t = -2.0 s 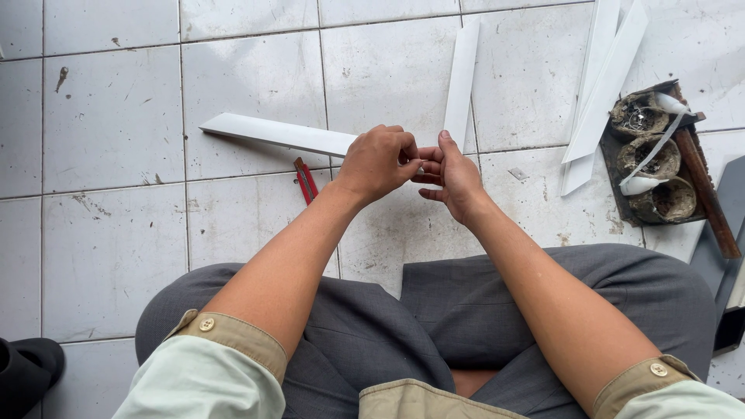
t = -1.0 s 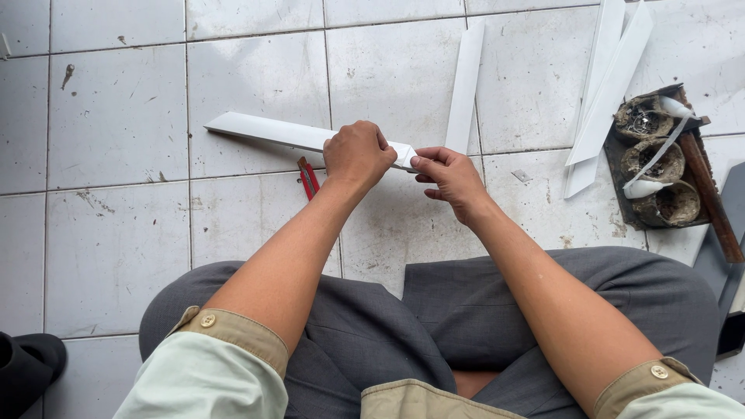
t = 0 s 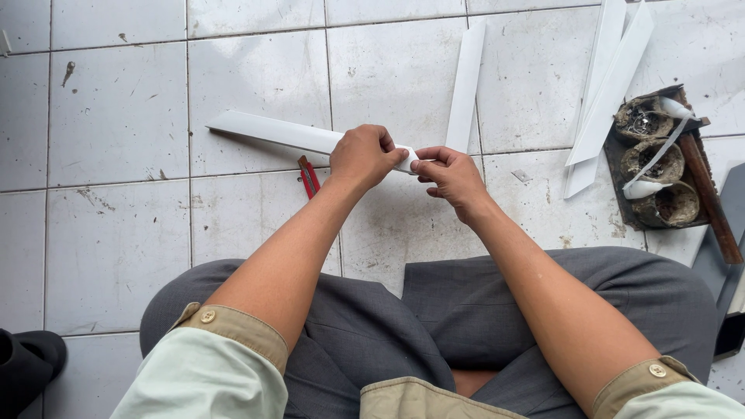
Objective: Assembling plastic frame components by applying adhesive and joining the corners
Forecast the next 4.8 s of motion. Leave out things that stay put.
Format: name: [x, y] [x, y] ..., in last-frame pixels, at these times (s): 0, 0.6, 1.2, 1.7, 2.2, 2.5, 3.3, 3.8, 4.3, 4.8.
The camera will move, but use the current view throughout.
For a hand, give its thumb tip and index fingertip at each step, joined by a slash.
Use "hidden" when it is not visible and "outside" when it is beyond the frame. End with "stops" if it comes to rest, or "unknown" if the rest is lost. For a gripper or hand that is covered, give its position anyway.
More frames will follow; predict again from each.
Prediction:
white mitered frame strip: [312, 139] [311, 139] [310, 151] [310, 154] [310, 154] [312, 155] [316, 159] [312, 150] stops
white mitered frame strip: [463, 101] [463, 101] [463, 101] [463, 101] [463, 101] [463, 101] [463, 101] [458, 112] [445, 103] [437, 102]
left hand: [399, 153]/[390, 155] [391, 149]/[391, 157] [386, 155]/[381, 155] [399, 193]/[390, 182] [384, 183]/[377, 178] [379, 184]/[374, 174] [385, 189]/[381, 172] [377, 190]/[377, 171] [403, 141]/[398, 141] [413, 155]/[409, 152]
right hand: [412, 166]/[416, 156] [410, 169]/[414, 158] [405, 198]/[411, 177] [407, 203]/[412, 181] [408, 203]/[412, 182] [406, 206]/[410, 179] [411, 175]/[414, 198] [448, 171]/[453, 181] [418, 183]/[437, 194] [417, 156]/[430, 168]

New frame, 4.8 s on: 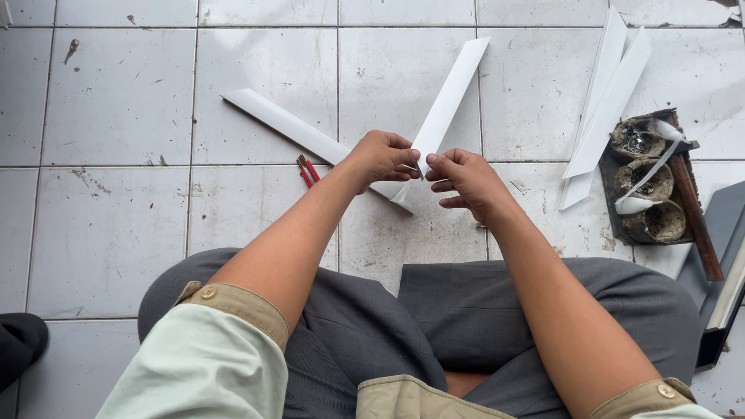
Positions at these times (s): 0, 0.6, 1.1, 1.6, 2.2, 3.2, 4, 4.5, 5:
left hand: [420, 155]/[415, 152] [417, 161]/[411, 154] [418, 162]/[411, 154] [417, 163]/[411, 154] [415, 158]/[409, 150] [430, 174]/[422, 153] [434, 184]/[427, 162] stops
right hand: [425, 156]/[436, 169] [420, 178]/[438, 171] [419, 181]/[437, 167] [419, 182]/[438, 167] [422, 183]/[419, 164] [444, 142]/[444, 147] [444, 137]/[451, 146] [439, 138]/[451, 143] [429, 140]/[426, 154]

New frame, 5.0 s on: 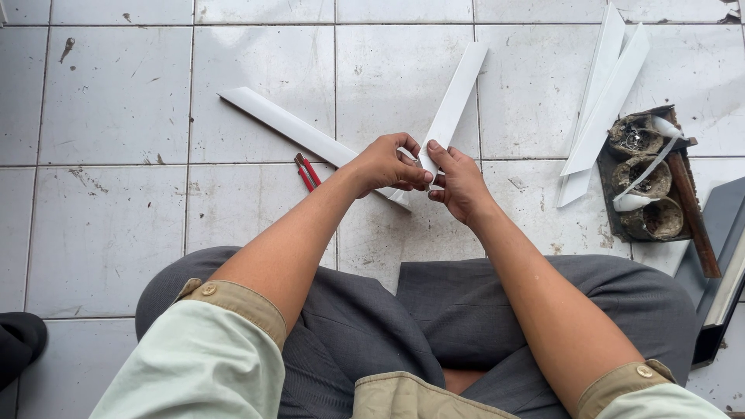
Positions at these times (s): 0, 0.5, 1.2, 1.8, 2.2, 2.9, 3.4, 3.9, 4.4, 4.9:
white mitered frame strip: [452, 108] [454, 110] [452, 109] [449, 108] [448, 109] [444, 109] [445, 108] [467, 113] [470, 117] [465, 121]
left hand: [431, 180]/[421, 160] [431, 181]/[423, 161] [423, 156]/[423, 152] [420, 154]/[426, 149] [423, 158]/[423, 154] [426, 154]/[421, 153] [414, 158]/[414, 157] [409, 211]/[417, 191] [388, 178]/[400, 174] [399, 197]/[403, 174]
right hand: [427, 139]/[424, 153] [436, 135]/[424, 153] [445, 146]/[434, 154] [446, 144]/[431, 153] [445, 145]/[433, 155] [443, 144]/[430, 156] [447, 146]/[437, 152] [453, 163]/[465, 160] [448, 181]/[453, 202] [440, 182]/[442, 200]

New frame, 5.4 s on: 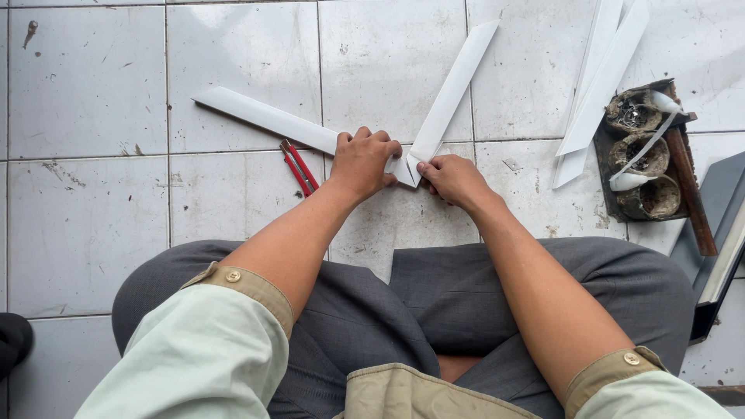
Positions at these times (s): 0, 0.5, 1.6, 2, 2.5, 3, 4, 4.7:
right hand: [421, 167]/[425, 184] [410, 155]/[429, 183] [420, 169]/[420, 186] stops

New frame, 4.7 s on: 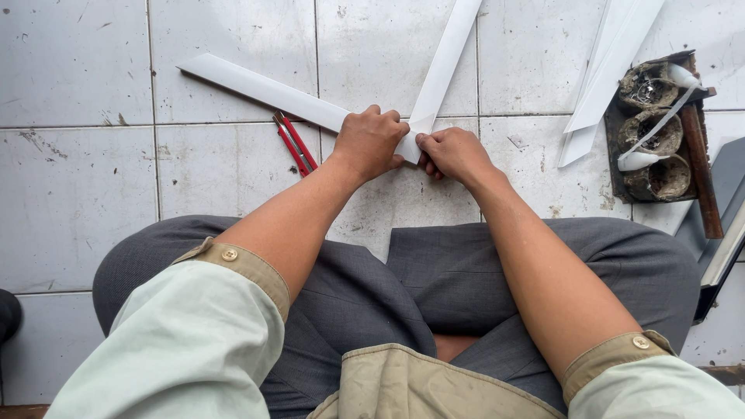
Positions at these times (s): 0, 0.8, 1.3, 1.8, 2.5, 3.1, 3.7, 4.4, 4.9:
white mitered frame strip: [441, 70] [442, 70] [441, 68] [442, 66] [444, 65] [453, 63] [457, 72] [446, 67] [443, 72]
small white glue bottle: [637, 161] [637, 161] [637, 161] [637, 161] [637, 161] [637, 161] [642, 164] [476, 154] [439, 191]
left hand: [400, 158]/[399, 132] [400, 158]/[397, 133] [399, 159]/[399, 132] [395, 152]/[420, 134] [403, 150]/[422, 149] [403, 153]/[422, 150] [407, 157]/[428, 153] [402, 154]/[421, 149] [405, 153]/[422, 150]
right hand: [419, 140]/[420, 164] [419, 141]/[419, 165] [419, 139]/[418, 163] [427, 143]/[419, 165] [456, 165]/[450, 180] outside [638, 168]/[659, 157] [477, 157]/[483, 142] [437, 198]/[442, 190]

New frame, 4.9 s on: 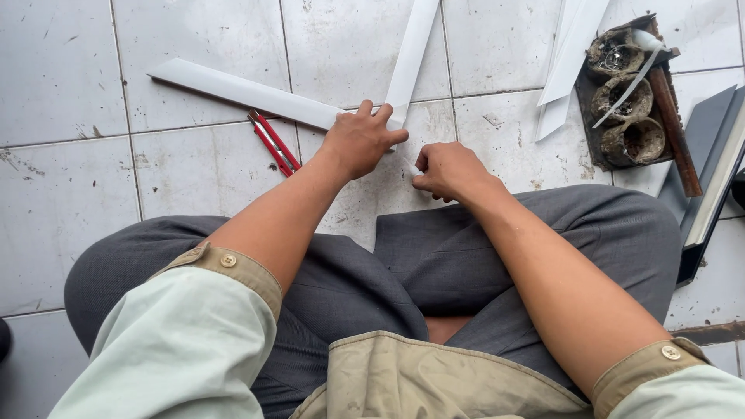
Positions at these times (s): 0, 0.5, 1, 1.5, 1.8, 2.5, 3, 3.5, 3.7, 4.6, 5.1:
small white glue bottle: [418, 177] [411, 169] [410, 169] [410, 168] [409, 168] [409, 166] [409, 166] [409, 166] [409, 166] [416, 168] [443, 118]
right hand: [416, 184]/[422, 176] [410, 176]/[420, 173] [406, 176]/[419, 173] [404, 176]/[418, 173] [405, 176]/[418, 174] [401, 174]/[417, 172] [402, 173]/[417, 172] [402, 175]/[417, 172] [403, 173]/[417, 172] [415, 176]/[426, 172] [451, 127]/[448, 116]

